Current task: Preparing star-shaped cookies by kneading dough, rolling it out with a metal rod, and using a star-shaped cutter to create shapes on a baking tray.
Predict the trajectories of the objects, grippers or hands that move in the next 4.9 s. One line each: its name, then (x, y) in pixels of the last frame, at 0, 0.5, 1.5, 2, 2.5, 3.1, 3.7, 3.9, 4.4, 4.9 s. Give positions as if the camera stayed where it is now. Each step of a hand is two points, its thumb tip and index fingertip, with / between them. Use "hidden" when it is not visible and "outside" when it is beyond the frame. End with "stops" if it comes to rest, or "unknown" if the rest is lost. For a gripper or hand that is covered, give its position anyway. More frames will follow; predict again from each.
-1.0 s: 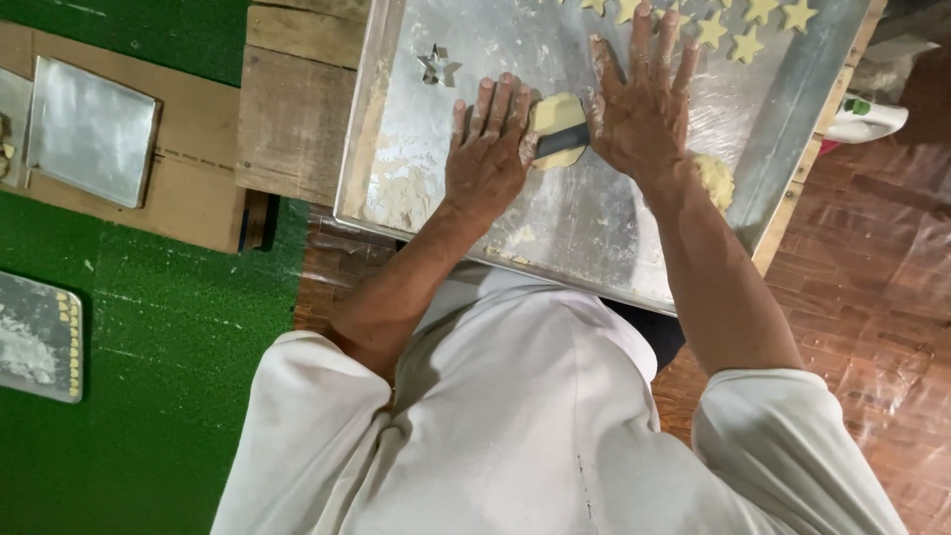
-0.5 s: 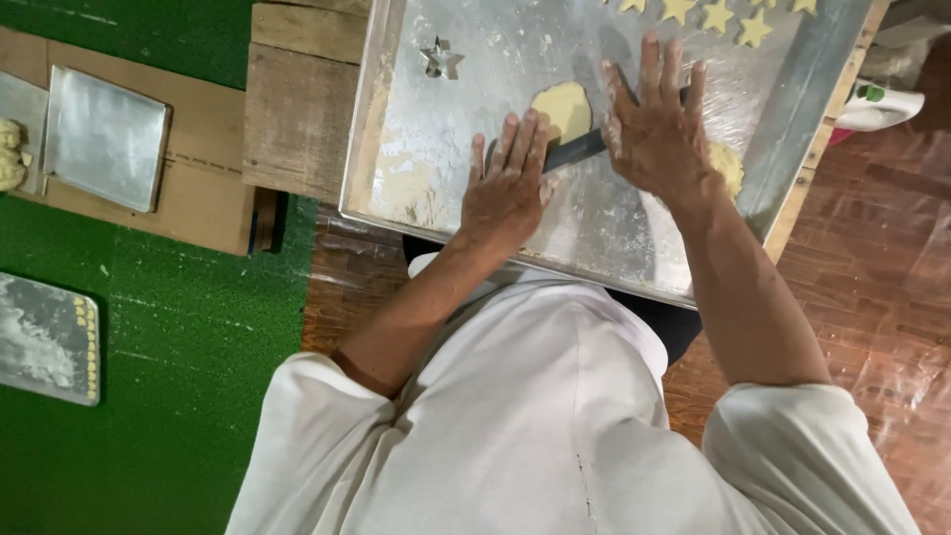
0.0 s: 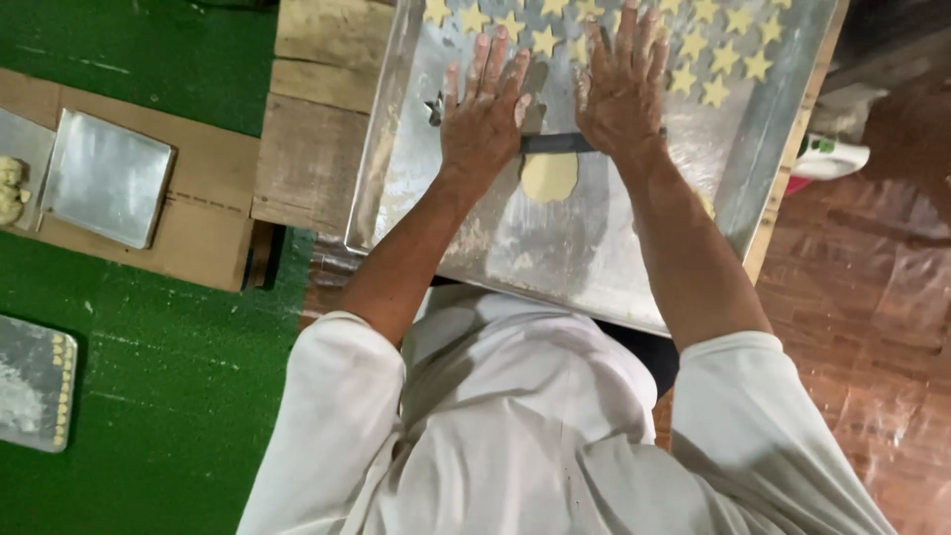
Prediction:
dark grey metal rolling rod: (556, 143) (549, 139) (712, 142) (820, 196) (724, 179) (533, 192) (537, 134) (539, 144) (538, 180) (527, 213)
flattened piece of dough: (550, 171) (546, 168) (552, 163) (555, 174) (590, 125) (539, 170) stops
left hand: (526, 100)/(524, 50) (516, 87)/(523, 31) (547, 132)/(547, 115) (560, 148)/(555, 154) (581, 144)/(586, 141) (503, 192)/(497, 146) (514, 93)/(511, 39) (510, 118)/(504, 80) (494, 195)/(490, 148) (482, 232)/(490, 192)
right hand: (579, 71)/(593, 15) (575, 68)/(600, 25) (674, 160)/(679, 144) (774, 212)/(774, 190) (706, 199)/(709, 178) (560, 211)/(557, 191) (570, 64)/(589, 23) (577, 67)/(590, 30) (547, 143)/(567, 95) (544, 224)/(565, 170)

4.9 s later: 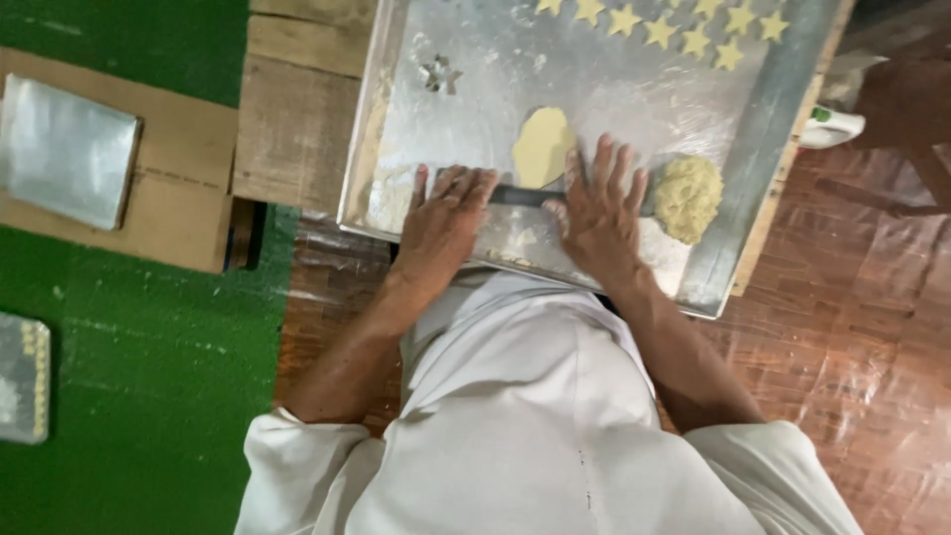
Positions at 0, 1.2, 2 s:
dark grey metal rolling rod: (532, 196) (557, 210) (585, 217)
flattened piece of dough: (544, 146) (542, 166) (557, 130)
left hand: (484, 216)/(493, 174) (537, 153)/(538, 139) (434, 106)/(424, 80)
right hand: (550, 207)/(572, 150) (552, 148)/(557, 145) (568, 216)/(580, 190)

